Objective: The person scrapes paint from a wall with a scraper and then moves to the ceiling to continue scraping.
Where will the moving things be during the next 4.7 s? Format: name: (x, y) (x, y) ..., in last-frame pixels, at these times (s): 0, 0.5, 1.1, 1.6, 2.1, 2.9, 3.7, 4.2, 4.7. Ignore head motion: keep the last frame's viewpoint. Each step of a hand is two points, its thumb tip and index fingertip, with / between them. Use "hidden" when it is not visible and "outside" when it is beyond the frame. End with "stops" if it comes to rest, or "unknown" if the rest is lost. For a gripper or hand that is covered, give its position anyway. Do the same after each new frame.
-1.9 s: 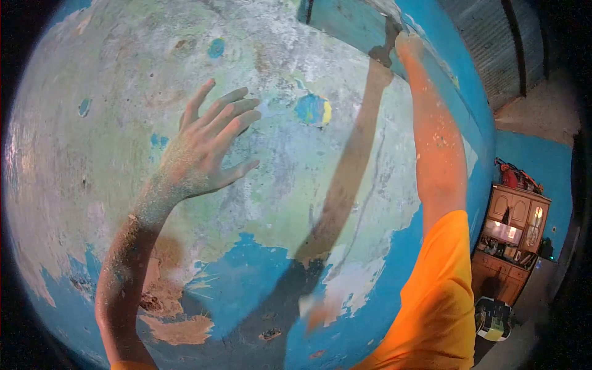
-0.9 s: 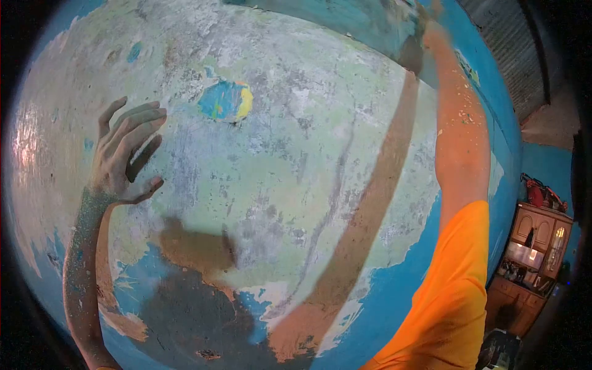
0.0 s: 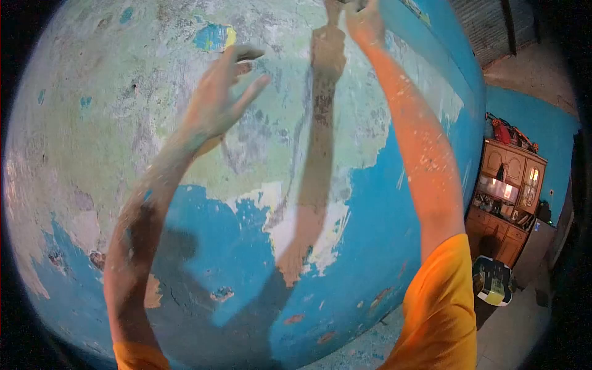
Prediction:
metal paint scraper with black handle: (352, 4) (342, 25) (425, 62) (420, 29) (417, 21) (413, 10) (427, 35) (430, 31) (427, 23)
left hand: (268, 76)/(256, 50) (364, 36)/(343, 42) (425, 50)/(416, 57) (417, 72)/(416, 56) (414, 83)/(416, 67) (424, 63)/(424, 46) (421, 73)/(421, 55) stops
right hand: (354, 0)/outside (354, 61)/(367, 38) (434, 77)/(434, 65) (420, 30)/(420, 26) (409, 4)/(409, 4) (417, 12)/(418, 11) (430, 36)/(430, 32) stops

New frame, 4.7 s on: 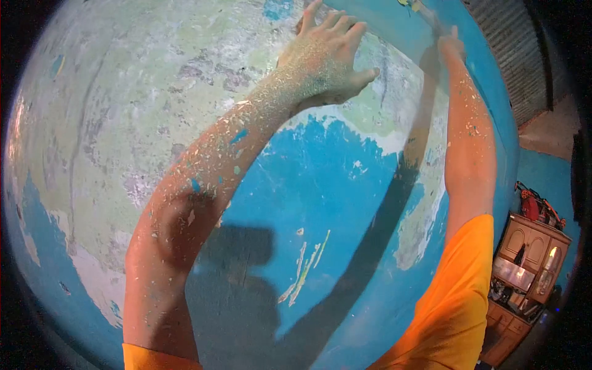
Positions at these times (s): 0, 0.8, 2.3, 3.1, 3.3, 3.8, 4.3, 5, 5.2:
metal paint scraper with black handle: (435, 23) (405, 15) outside outside outside outside (69, 42) (39, 107) (52, 68)
left hand: (377, 67)/(373, 22) (350, 67)/(347, 24) (130, 90)/(136, 52) (196, 75)/(211, 37) (197, 81)/(219, 35) (125, 93)/(129, 46) (52, 46)/(77, 51) (42, 94)/(58, 106) (61, 59)/(71, 68)
right hand: (438, 39)/(443, 38) (405, 26)/(423, 16) outside outside outside outside (62, 54)/(85, 26) (25, 140)/(36, 123) (34, 94)/(46, 81)

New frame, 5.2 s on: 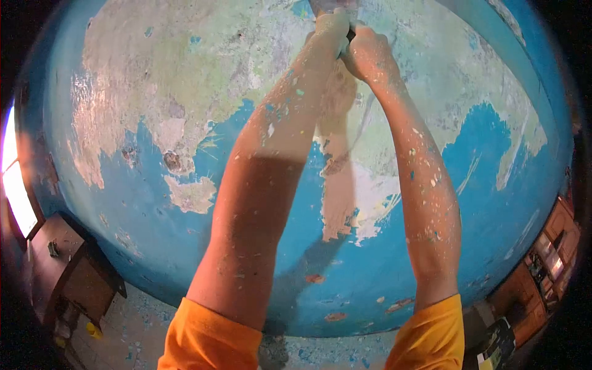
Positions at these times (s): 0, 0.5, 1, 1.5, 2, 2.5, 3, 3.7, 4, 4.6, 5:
metal paint scraper with black handle: (339, 16) (318, 33) (308, 20) (302, 60) (305, 26) (313, 68) (321, 42) (323, 57) (321, 38) (304, 38) (267, 17)
left hand: (340, 10)/(344, 22) (323, 25)/(331, 35) (314, 7)/(317, 20) (307, 48)/(313, 62) (308, 24)/(313, 45) (321, 58)/(309, 76) (331, 33)/(326, 63) (329, 41)/(333, 65) (327, 30)/(327, 44) (309, 23)/(319, 42) (272, 6)/(282, 23)
right hand: (346, 34)/(348, 27) (314, 61)/(326, 43) (296, 49)/(313, 41) (300, 98)/(312, 89) (299, 66)/(306, 52) (305, 107)/(318, 90) (316, 86)/(327, 73) (323, 99)/(329, 99) (324, 76)/(328, 78) (298, 76)/(309, 71) (263, 51)/(284, 51)

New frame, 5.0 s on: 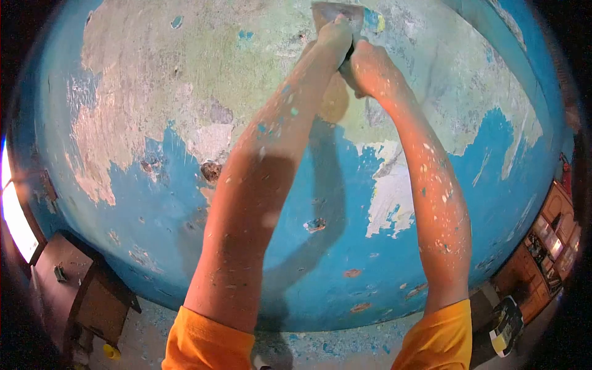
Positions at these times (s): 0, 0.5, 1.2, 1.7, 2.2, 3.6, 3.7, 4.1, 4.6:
metal paint scraper with black handle: (340, 24) (303, 19) (291, 5) (286, 34) (188, 33) (125, 10) outside outside outside
left hand: (347, 13)/(345, 30) (307, 5)/(317, 25) outside/(302, 17) (287, 21)/(294, 40) (181, 21)/(196, 38) (133, 0)/(145, 4) outside outside/(155, 3) (149, 14)/(156, 18)
right hand: (344, 60)/(357, 62) (309, 48)/(316, 38) (294, 40)/(302, 34) (282, 75)/(292, 73) (190, 72)/(202, 63) (117, 21)/(125, 13) (127, 0)/outside outside outside

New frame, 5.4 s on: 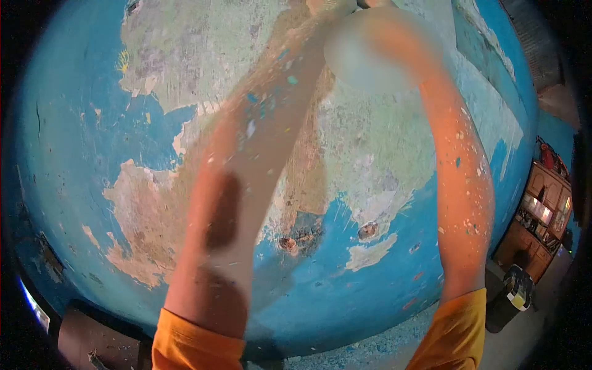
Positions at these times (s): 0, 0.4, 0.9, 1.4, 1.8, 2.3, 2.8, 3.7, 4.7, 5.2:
metal paint scraper with black handle: (361, 3) (368, 6) (377, 9) (384, 4) (389, 0) (316, 16) (169, 29) (206, 3) (124, 83) (110, 136)
left hand: outside outside (373, 3)/(372, 5) (378, 3)/(378, 2) (379, 4)/(379, 3) (320, 23)/(319, 19) (174, 30)/(176, 25) outside (122, 77)/(142, 80) (111, 130)/(129, 137)
right hand: (361, 8)/(366, 31) (365, 4)/(362, 18) (393, 12)/(401, 33) (393, 28)/(380, 19) outside (331, 34)/(316, 13) (170, 46)/(170, 33) (228, 21)/(233, 16) (134, 105)/(123, 76) (119, 176)/(110, 138)

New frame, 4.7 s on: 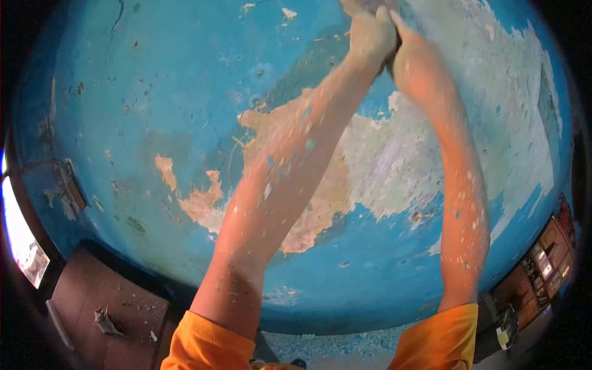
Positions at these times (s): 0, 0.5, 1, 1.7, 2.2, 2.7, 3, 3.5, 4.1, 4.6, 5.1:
metal paint scraper with black handle: (377, 11) (327, 50) outside outside outside outside outside outside (282, 0) outside outside
left hand: (383, 5)/(380, 20) (338, 44)/(333, 64) outside outside outside outside outside outside outside outside outside
right hand: (402, 45)/(393, 7) (334, 102)/(346, 53) (325, 49)/(334, 12) (383, 22)/(407, 3) (368, 26)/(398, 3) (376, 20)/(407, 8) (378, 22)/(406, 10) (379, 29)/(407, 16) outside outside outside

